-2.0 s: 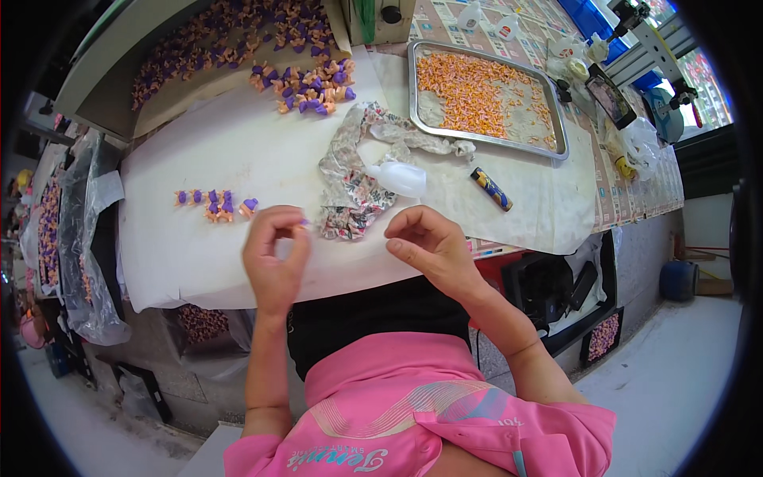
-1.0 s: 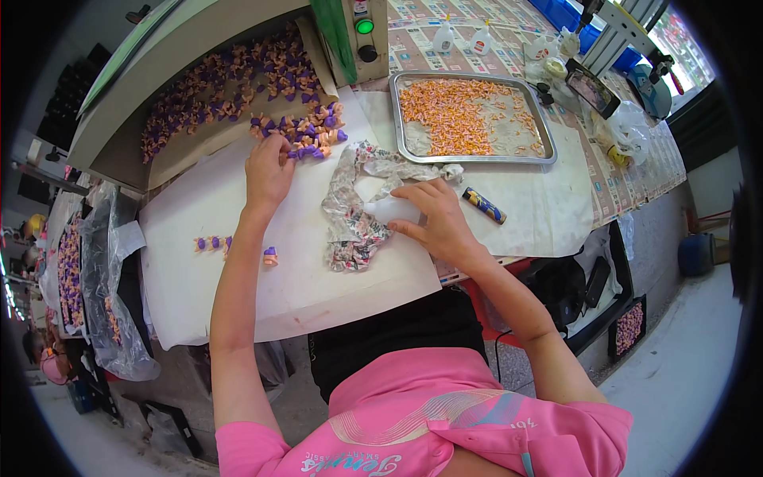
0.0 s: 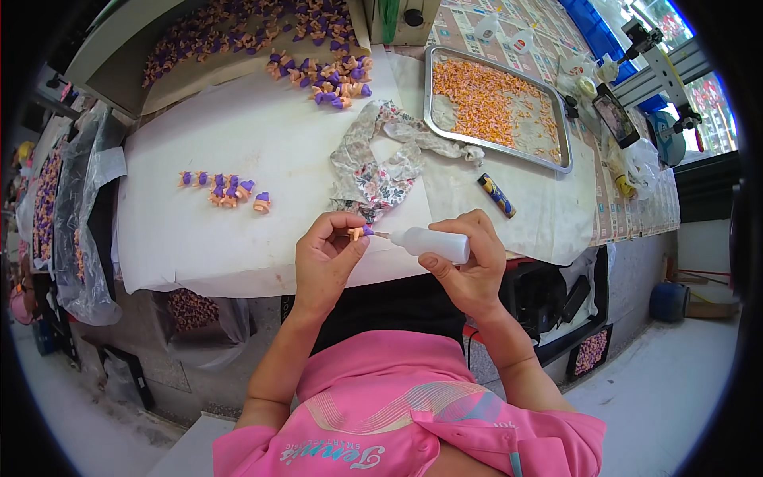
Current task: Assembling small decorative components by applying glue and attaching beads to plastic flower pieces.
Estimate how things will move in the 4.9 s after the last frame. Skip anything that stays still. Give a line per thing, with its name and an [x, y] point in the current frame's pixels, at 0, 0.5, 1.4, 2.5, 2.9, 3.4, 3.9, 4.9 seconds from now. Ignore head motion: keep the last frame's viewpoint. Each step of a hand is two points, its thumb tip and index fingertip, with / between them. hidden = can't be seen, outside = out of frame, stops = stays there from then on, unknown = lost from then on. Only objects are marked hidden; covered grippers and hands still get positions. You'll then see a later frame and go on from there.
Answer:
white plastic glue bottle: [433, 244] [429, 244] [414, 201] [413, 188] stops
purple and peach plastic piece: [360, 233] [362, 231] [356, 233] [376, 233] [364, 228] [365, 235] [361, 237] [371, 243]
tiny orange bead part: hidden hidden hidden hidden [442, 143] [374, 238] [368, 237] [376, 240]
left hand: [367, 239]/[361, 222] [370, 238]/[363, 221] [362, 239]/[357, 224] [387, 238]/[381, 220] [372, 233]/[366, 215] [372, 239]/[368, 224] [368, 240]/[365, 226] [371, 243]/[372, 232]
right hand: [418, 259]/[435, 228] [415, 256]/[432, 227] [416, 207]/[425, 191] [478, 98]/[476, 97] [452, 141]/[452, 142] [382, 240]/[381, 234] [378, 238]/[377, 233] [384, 240]/[388, 238]

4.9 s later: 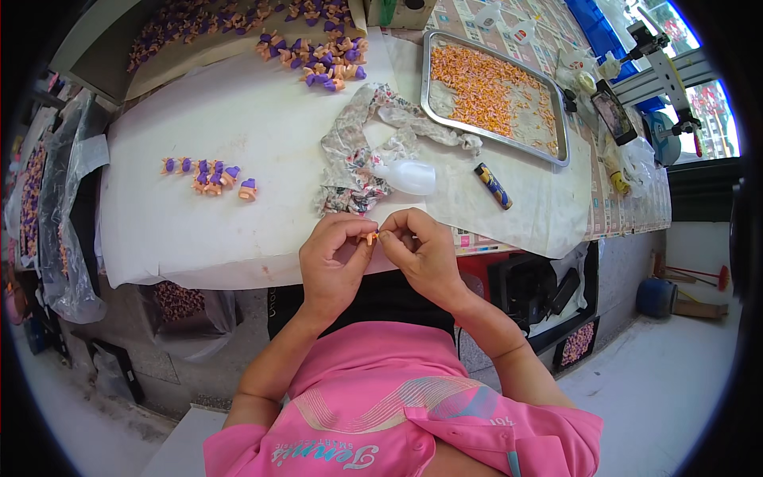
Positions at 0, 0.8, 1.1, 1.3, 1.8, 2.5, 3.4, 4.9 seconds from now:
white plastic glue bottle: [409, 176] [409, 176] [409, 176] [409, 176] [409, 176] [409, 176] [417, 181] [437, 228]
purple and peach plastic piece: [368, 237] [366, 244] [367, 242] [368, 239] [366, 237] [326, 212] hidden hidden
purple and peach plastic piece: [315, 79] [315, 79] [315, 79] [315, 79] [315, 79] [315, 79] [323, 79] [358, 214]
left hand: [370, 239]/[371, 227] [368, 250]/[369, 232] [367, 248]/[370, 231] [368, 244]/[368, 227] [357, 235]/[362, 221] [321, 215]/[322, 199] [366, 71]/[368, 60] [371, 214]/[364, 199]
right hand: [385, 236]/[389, 234] [380, 246]/[385, 242] [379, 245]/[384, 238] [378, 240]/[380, 228] [382, 239]/[375, 226] [377, 230]/[371, 218] [448, 196]/[458, 166] [428, 241]/[450, 207]

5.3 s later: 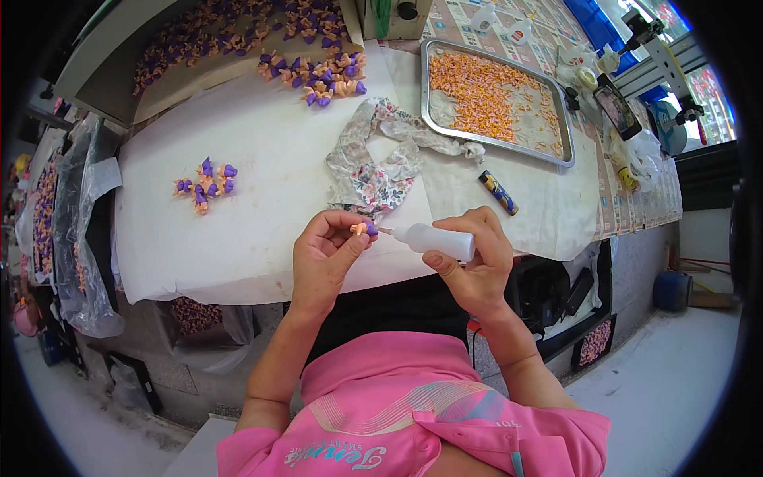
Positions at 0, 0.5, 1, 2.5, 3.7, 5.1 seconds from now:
white plastic glue bottle: [438, 241] [442, 214] [436, 179] [407, 182] stops
purple and peach plastic piece: [364, 229] [370, 229] [390, 229] [364, 236] [364, 237] [357, 242]
tiny orange bead part: hidden hidden hidden [372, 242] [369, 240] [358, 235]
left hand: [366, 234]/[361, 220] [374, 234]/[369, 221] [403, 233]/[395, 220] [365, 244]/[361, 228] [363, 250]/[360, 234] [348, 244]/[353, 233]
right hand: [421, 258]/[440, 226] [438, 223]/[452, 205] [470, 168]/[476, 153] [380, 244]/[379, 238] [376, 242]/[376, 237] [366, 231]/[365, 239]

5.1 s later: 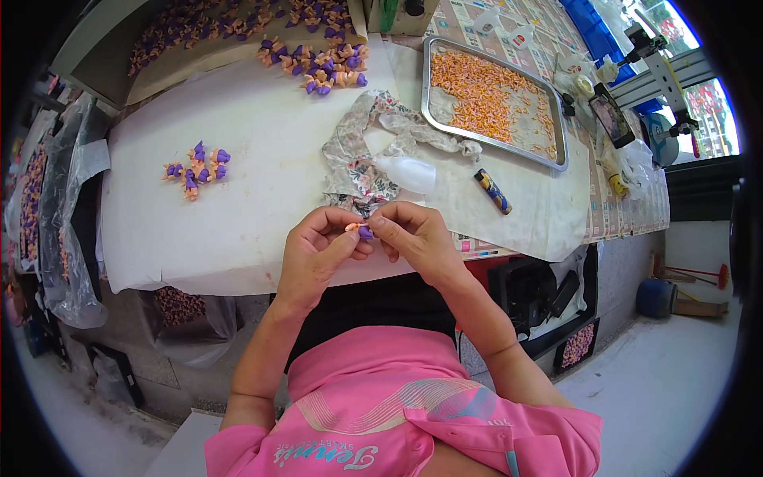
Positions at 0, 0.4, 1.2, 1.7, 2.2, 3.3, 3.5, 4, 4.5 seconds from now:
white plastic glue bottle: [410, 174] [410, 174] [418, 175] [435, 196] [441, 226] [441, 225] [438, 206] [412, 181] [412, 181]
purple and peach plastic piece: [361, 231] [312, 206] hidden hidden hidden hidden hidden hidden hidden
purple and peach plastic piece: [318, 87] [318, 87] [318, 87] [312, 123] [364, 216] [366, 218] [369, 218] [376, 224] [376, 225]
left hand: [355, 232]/[360, 220] [308, 210]/[310, 197] [297, 82]/[301, 65] [338, 118]/[334, 108] [377, 219]/[371, 204] [380, 222]/[376, 206] [387, 221]/[383, 205] [413, 225]/[405, 208] [410, 230]/[403, 214]
right hand: [374, 219]/[370, 228] [377, 217]/[372, 220] [428, 190]/[442, 160] [449, 208]/[463, 178] [439, 244]/[459, 212] [444, 236]/[459, 209] [455, 210]/[465, 196] [490, 154]/[492, 141] [490, 105]/[493, 104]

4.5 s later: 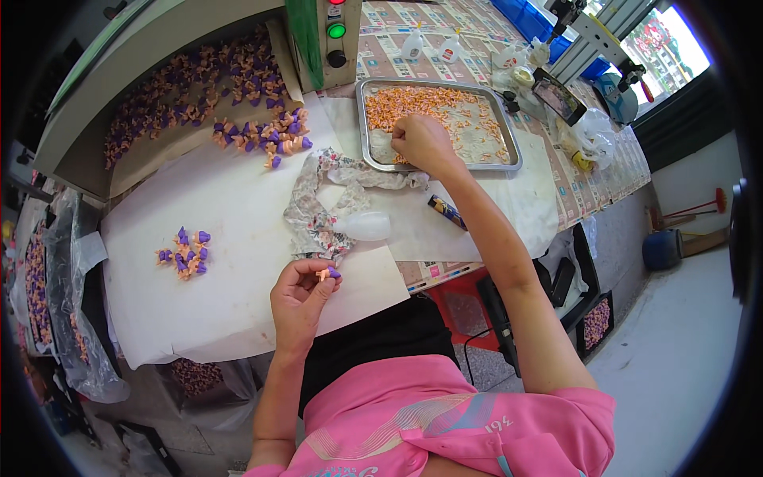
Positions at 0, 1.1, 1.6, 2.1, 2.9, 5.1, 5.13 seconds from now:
white plastic glue bottle: [365, 225] [365, 225] [365, 225] [365, 225] [365, 225] [372, 239] [374, 240]
purple and peach plastic piece: [328, 274] [306, 282] [307, 282] [307, 282] [306, 284] hidden hidden
left hand: [334, 279]/[326, 267] [315, 286]/[308, 273] [313, 284]/[307, 274] [312, 285]/[308, 274] [311, 290]/[305, 279] [277, 176]/[270, 165] [277, 181]/[271, 170]
right hand: [398, 142]/[401, 140] [322, 282]/[321, 277] [320, 281]/[321, 279] [318, 279]/[320, 280] [318, 284]/[321, 281] [358, 260]/[364, 229] [359, 259]/[365, 228]

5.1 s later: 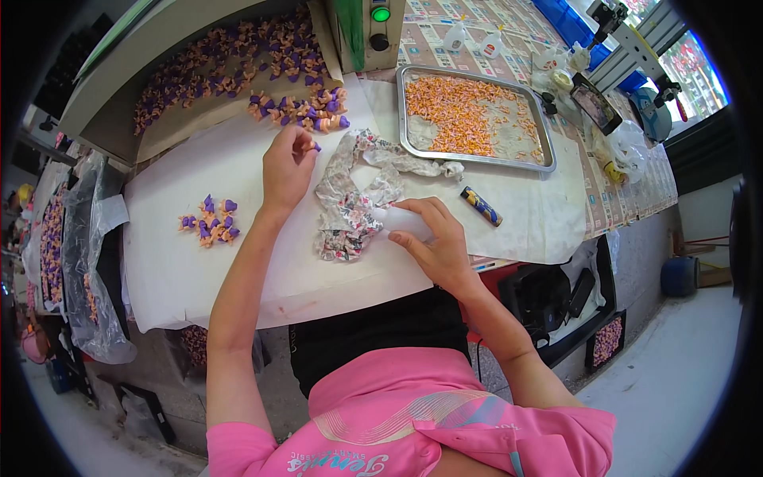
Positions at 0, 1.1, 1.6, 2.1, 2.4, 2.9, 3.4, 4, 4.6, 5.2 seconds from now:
white plastic glue bottle: [405, 223] [413, 250] [416, 251] [410, 222] [381, 220] [388, 205] stops
purple and peach plastic piece: [311, 145] hidden [342, 259] [354, 252] [391, 258] [416, 258] [407, 259] [361, 261] [354, 270] [364, 272]
tiny orange bead part: hidden hidden hidden hidden hidden hidden hidden [392, 238] [361, 274] [369, 271]
right hand: [392, 238]/[402, 207] [381, 265]/[393, 241] [384, 267]/[396, 242] [403, 230]/[414, 213] [432, 213]/[437, 194] [529, 124]/[533, 114] [525, 123]/[524, 121] [400, 237]/[394, 233] [366, 272]/[372, 263] [375, 269]/[389, 260]

